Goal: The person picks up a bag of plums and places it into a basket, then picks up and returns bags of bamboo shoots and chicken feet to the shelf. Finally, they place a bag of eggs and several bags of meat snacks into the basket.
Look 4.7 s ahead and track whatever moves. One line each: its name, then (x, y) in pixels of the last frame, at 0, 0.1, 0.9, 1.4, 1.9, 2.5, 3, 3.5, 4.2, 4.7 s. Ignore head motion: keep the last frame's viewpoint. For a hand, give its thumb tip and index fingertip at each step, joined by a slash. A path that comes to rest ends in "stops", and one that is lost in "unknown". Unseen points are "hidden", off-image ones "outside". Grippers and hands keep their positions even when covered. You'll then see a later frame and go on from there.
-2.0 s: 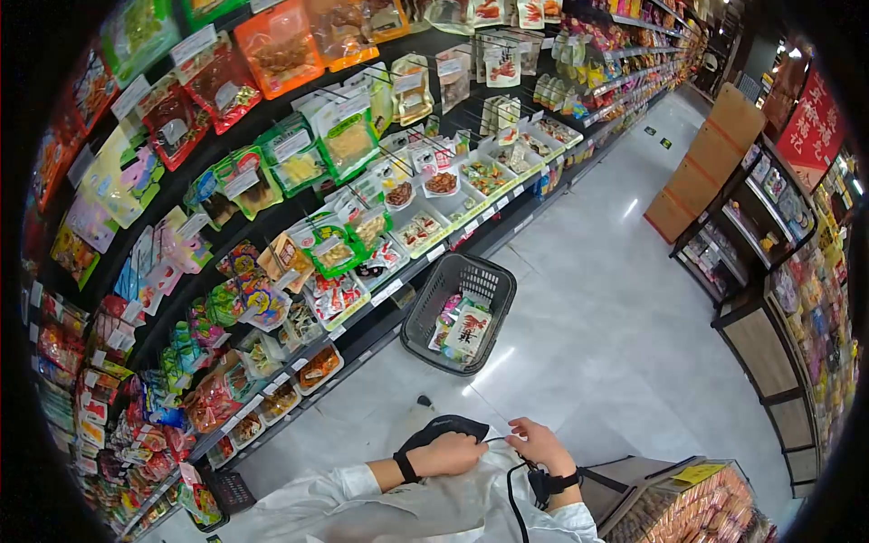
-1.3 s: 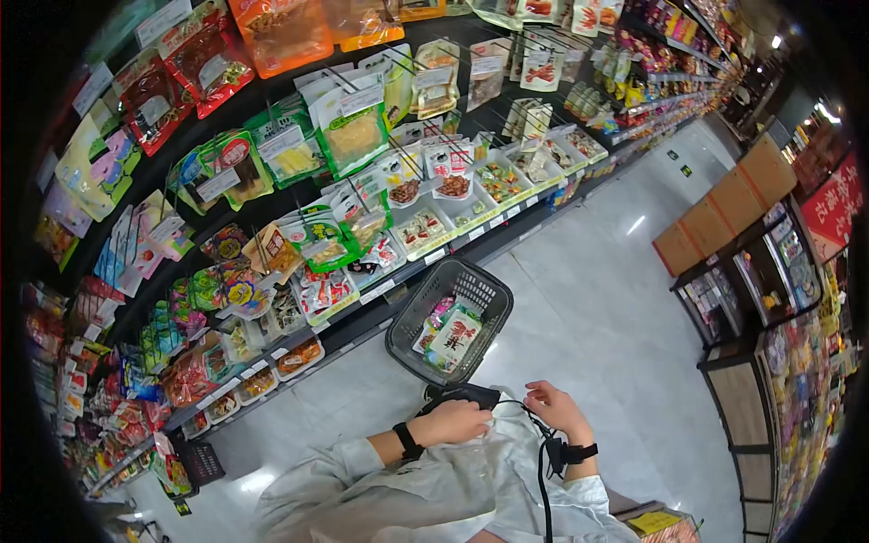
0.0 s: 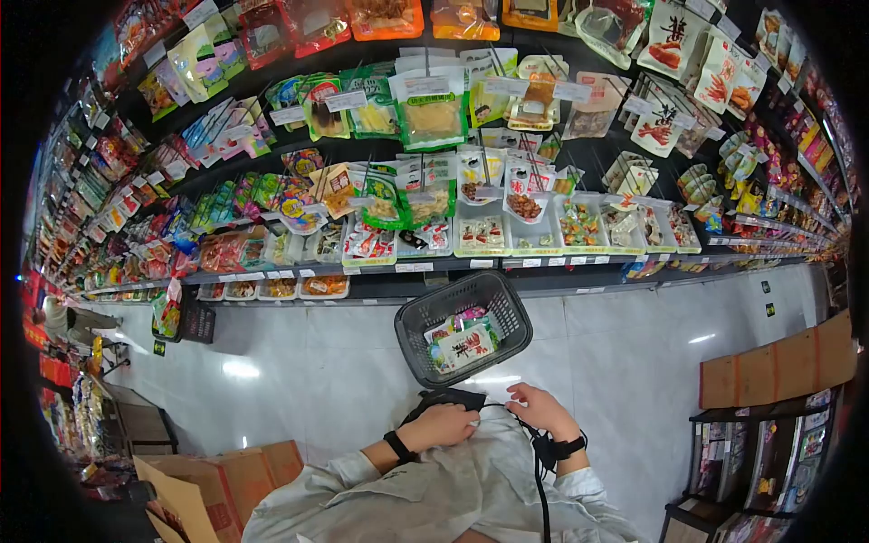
white bag of chicken feet: (466, 348) (466, 348) (466, 348) (466, 348) (466, 348) (464, 344) (452, 353) (471, 329) (485, 454) (520, 408)
left hand: (472, 430)/(472, 422) (464, 423)/(467, 414) (421, 387)/(426, 379) (479, 382)/(477, 371) (415, 367)/(413, 364) (403, 370)/(381, 360) (403, 380)/(382, 370) (428, 338)/(430, 320) (453, 484)/(461, 460) (499, 454)/(508, 433)
right hand: (509, 405)/(513, 391) (506, 405)/(510, 394) (538, 419)/(541, 410) (596, 380)/(595, 374) (560, 315)/(561, 312) (454, 346)/(456, 341) (461, 348)/(460, 349) (474, 315)/(481, 313) (500, 485)/(505, 469) (533, 457)/(540, 442)

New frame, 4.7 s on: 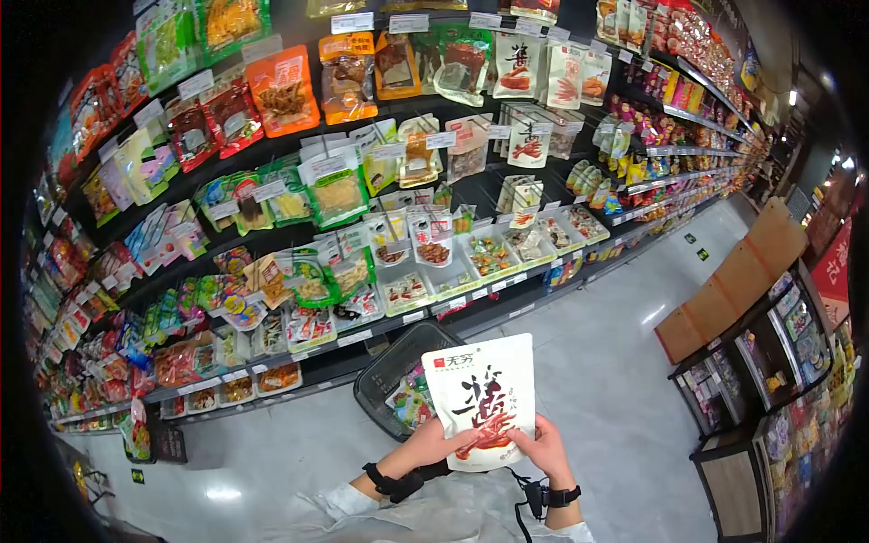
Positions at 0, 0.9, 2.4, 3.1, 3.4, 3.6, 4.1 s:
white bag of chicken feet: (482, 402) (604, 342) (607, 225) (560, 164) stops
left hand: (476, 436)/(477, 419) (598, 372)/(591, 361) (611, 235)/(601, 240) (554, 176)/(547, 175) (554, 166)/(547, 167) stops
right hand: (510, 432)/(510, 419) (624, 368)/(620, 364) (620, 228)/(613, 226) (574, 162)/(569, 161) (574, 151)/(569, 150) stops

